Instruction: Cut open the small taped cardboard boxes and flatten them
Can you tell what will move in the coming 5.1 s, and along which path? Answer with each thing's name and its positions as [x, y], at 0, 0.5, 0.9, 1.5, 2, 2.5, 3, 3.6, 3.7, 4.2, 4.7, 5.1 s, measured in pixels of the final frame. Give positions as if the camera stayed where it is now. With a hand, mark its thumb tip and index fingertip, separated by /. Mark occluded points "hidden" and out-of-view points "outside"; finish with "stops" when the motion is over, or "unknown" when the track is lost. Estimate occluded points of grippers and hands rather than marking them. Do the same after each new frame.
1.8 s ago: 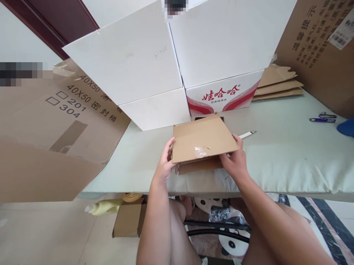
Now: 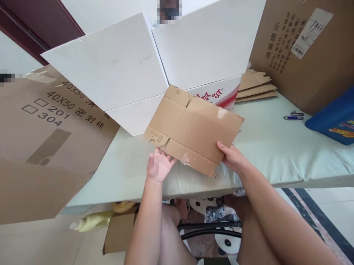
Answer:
brown cardboard box with tape scraps: [194, 130] [220, 147] [321, 96] [256, 84] stops
small taped cardboard box: hidden hidden hidden hidden [82, 130] [94, 121] [70, 145] [49, 203] [55, 201] [128, 158] [139, 144] [141, 148]
left hand: [154, 152]/[161, 146] [171, 157]/[170, 153] [177, 153]/[176, 154] [172, 154]/[169, 153] [138, 158]/[135, 160] [109, 167]/[113, 168] [96, 177]/[99, 179] [98, 164]/[104, 158] [111, 158]/[114, 154] [143, 145]/[144, 142] [145, 146]/[147, 147] [142, 147]/[144, 152]
right hand: [215, 142]/[211, 140] [228, 185]/[227, 182] [296, 131]/[299, 133] [227, 134]/[229, 131] [165, 139]/[165, 136] [104, 127]/[103, 124] [99, 139]/[100, 142] [145, 193]/[147, 196] [157, 195]/[157, 199] [195, 168]/[183, 157] [195, 164]/[188, 164] [190, 168]/[172, 159]

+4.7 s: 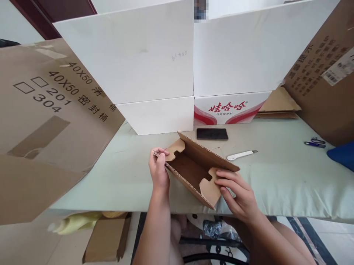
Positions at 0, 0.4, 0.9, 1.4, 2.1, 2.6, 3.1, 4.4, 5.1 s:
small taped cardboard box: [196, 169] [205, 179] [210, 180] [217, 181] [262, 190] [235, 171] [248, 171] [250, 209] [284, 220]
white utility knife: [241, 155] [241, 155] [241, 155] [241, 155] [241, 155] [241, 155] [241, 155] [282, 166] [259, 190]
left hand: [163, 153]/[164, 154] [160, 155]/[160, 160] [168, 150]/[166, 153] [173, 154]/[175, 149] unknown
right hand: [222, 185]/[215, 184] [218, 190]/[198, 176] [223, 176]/[219, 168] [231, 183]/[224, 166] [235, 186]/[236, 160] [245, 172]/[239, 151] [241, 166]/[230, 149] [265, 159]/[275, 162] [238, 183]/[243, 185]

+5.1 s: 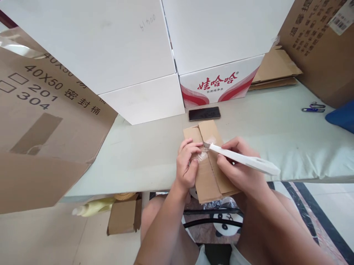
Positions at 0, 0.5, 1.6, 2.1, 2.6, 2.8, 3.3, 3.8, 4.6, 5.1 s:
white utility knife: [242, 159] [242, 168] [224, 189] [230, 196] [252, 188] [245, 184] [228, 187] [231, 191] [241, 142] [225, 136]
left hand: [198, 158]/[203, 156] [197, 158]/[201, 154] [197, 158]/[203, 156] [197, 158]/[202, 155] [197, 159]/[203, 150] [196, 158]/[205, 153] [195, 159]/[204, 156] [193, 159]/[203, 156] [188, 154]/[197, 150] [192, 155]/[201, 149]
right hand: [218, 154]/[223, 155] [218, 152]/[209, 151] [214, 168]/[218, 173] [215, 174]/[223, 178] [224, 166]/[222, 170] [220, 164]/[217, 165] [216, 167]/[216, 172] [217, 171]/[218, 175] [230, 142]/[229, 129] [229, 142]/[222, 130]

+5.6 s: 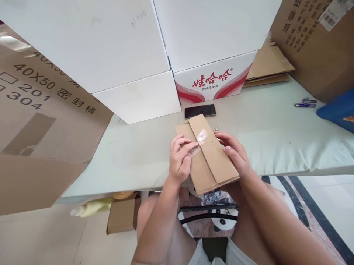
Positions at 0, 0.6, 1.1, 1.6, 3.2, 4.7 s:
small taped cardboard box: [207, 155] [208, 154] [208, 154] [206, 156] [194, 141] [188, 136]
left hand: [187, 152]/[197, 146] [188, 153]/[200, 142] [191, 154]/[201, 145] [198, 163]/[205, 155] [160, 141]/[167, 138] [171, 144]/[166, 141]
right hand: [224, 146]/[214, 136] [223, 146]/[214, 137] [223, 146]/[213, 137] [222, 147]/[212, 138] [219, 148]/[224, 127] [209, 147]/[216, 132]

